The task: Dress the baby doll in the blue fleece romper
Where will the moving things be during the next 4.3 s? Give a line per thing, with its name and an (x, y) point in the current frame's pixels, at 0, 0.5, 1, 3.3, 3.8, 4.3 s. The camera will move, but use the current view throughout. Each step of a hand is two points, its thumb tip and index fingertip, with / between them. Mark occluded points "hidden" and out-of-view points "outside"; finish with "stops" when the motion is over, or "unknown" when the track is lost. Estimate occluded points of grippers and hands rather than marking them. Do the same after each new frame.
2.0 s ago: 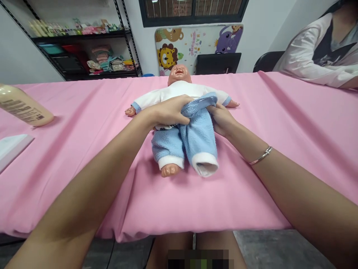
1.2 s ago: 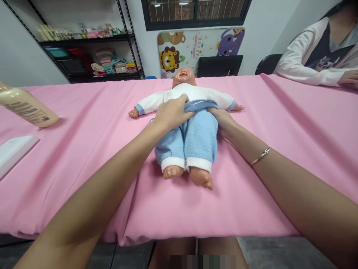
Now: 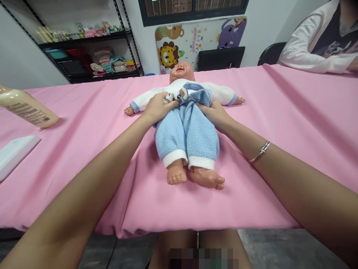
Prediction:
baby doll: (184, 88) (183, 92) (183, 93) (183, 95) (181, 99) (180, 99)
left hand: (178, 102)/(174, 103) (170, 108)/(168, 104) (163, 101)/(163, 105) (166, 108)/(166, 110) (167, 103)/(168, 104) (152, 94)/(157, 97)
right hand: (191, 104)/(193, 106) (204, 102)/(203, 99) (201, 105)/(203, 104) (205, 98)/(209, 102) (209, 92)/(201, 98) (207, 87)/(211, 89)

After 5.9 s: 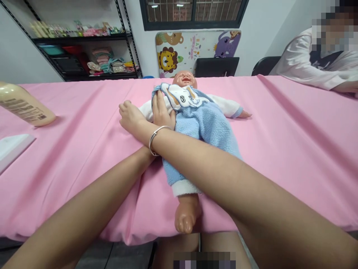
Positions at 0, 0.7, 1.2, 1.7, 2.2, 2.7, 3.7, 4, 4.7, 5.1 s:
blue fleece romper: (196, 126) (192, 127) (186, 125) (182, 123) (189, 126) (188, 128) (189, 128) (189, 126) (190, 129) (194, 128)
left hand: (173, 112)/(167, 92) (172, 109)/(167, 103) (165, 115)/(162, 109) (139, 106)/(145, 87) (130, 106)/(128, 113) (160, 104)/(160, 105) (170, 123)/(167, 116) (168, 114)/(165, 116) (157, 121)/(158, 114) (209, 107)/(216, 110)

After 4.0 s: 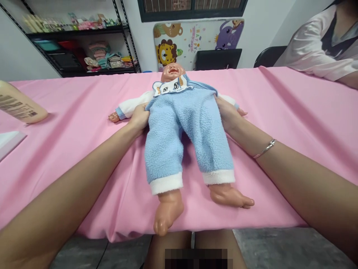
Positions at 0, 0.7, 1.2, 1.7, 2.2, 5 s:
blue fleece romper: (182, 122) (184, 125) (188, 125) (188, 127) (189, 129) (184, 122)
left hand: (160, 109)/(158, 112) (149, 117)/(150, 110) (203, 102)/(210, 105) (201, 99)/(208, 83) (204, 94)/(212, 75) (155, 93)/(154, 107)

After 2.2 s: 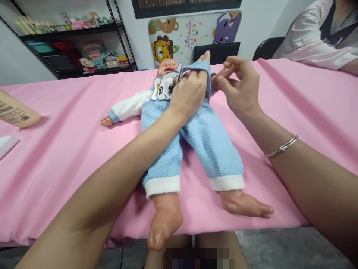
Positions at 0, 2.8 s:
blue fleece romper: (186, 127) (181, 120)
left hand: (200, 91)/(208, 70) (149, 91)/(149, 106)
right hand: (217, 78)/(228, 60) (202, 107)/(209, 111)

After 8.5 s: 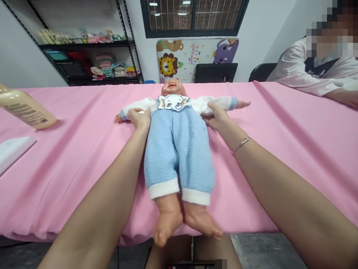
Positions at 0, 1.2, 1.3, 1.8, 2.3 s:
blue fleece romper: (176, 138) (184, 132) (184, 133) (184, 133) (177, 134)
right hand: (205, 105)/(209, 104) (204, 111)/(210, 118) (202, 112)/(209, 119) (203, 112)/(209, 119) (197, 112)/(202, 122)

